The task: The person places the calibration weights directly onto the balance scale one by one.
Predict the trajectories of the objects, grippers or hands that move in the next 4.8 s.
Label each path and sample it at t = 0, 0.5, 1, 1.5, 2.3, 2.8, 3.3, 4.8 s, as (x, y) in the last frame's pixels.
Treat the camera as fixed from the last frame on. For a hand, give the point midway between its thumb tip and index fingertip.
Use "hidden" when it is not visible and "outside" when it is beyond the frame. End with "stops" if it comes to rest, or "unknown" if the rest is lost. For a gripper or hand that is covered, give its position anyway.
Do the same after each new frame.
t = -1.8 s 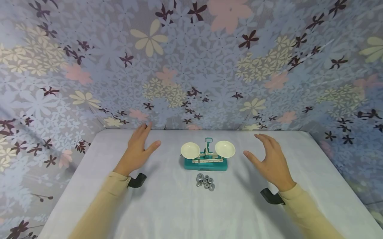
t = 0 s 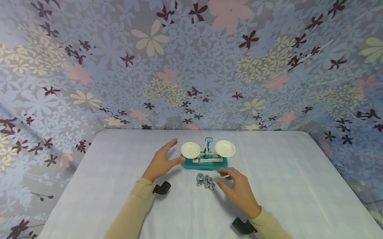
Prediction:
silver calibration weight: (212, 187) (212, 187) (211, 186) (211, 186) (212, 186) (214, 184) (218, 178) (222, 155)
left hand: (185, 148) (189, 153) (191, 157) stops
right hand: (221, 174) (216, 181) (216, 183) (216, 184) (218, 182) (220, 180) (224, 174) (228, 151)

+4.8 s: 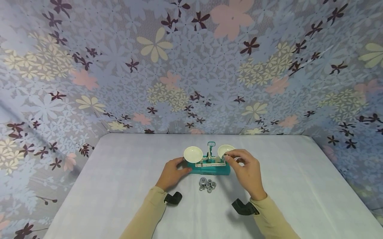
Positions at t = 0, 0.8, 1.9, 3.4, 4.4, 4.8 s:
silver calibration weight: (224, 158) (228, 150) (230, 150) stops
right hand: (230, 155) (234, 145) (236, 145) (234, 149) (231, 151) (229, 155)

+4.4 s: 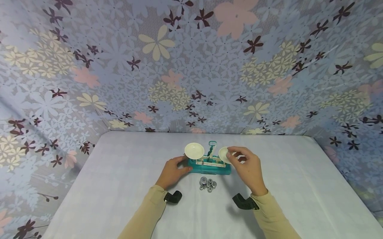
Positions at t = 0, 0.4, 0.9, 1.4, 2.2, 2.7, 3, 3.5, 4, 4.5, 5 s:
right hand: (232, 151) (230, 154) (225, 159) (222, 164) (215, 175) (217, 180) stops

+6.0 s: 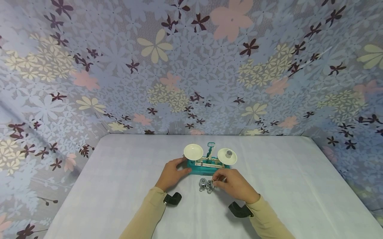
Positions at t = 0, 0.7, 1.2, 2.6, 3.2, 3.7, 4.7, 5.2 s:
silver calibration weight: (212, 183) (212, 179) (214, 176) (221, 166) (225, 161) (227, 161) (230, 160) (230, 160)
right hand: (217, 181) (218, 176) (219, 173) (227, 163) (232, 159) (234, 157) stops

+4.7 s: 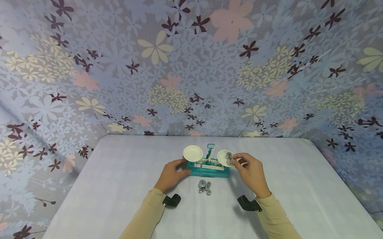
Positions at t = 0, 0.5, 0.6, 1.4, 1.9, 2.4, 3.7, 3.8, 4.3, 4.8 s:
right hand: (236, 158) (237, 158) (237, 158) (235, 158) (236, 157) (239, 155) (226, 160) (225, 161) (220, 166) (216, 170)

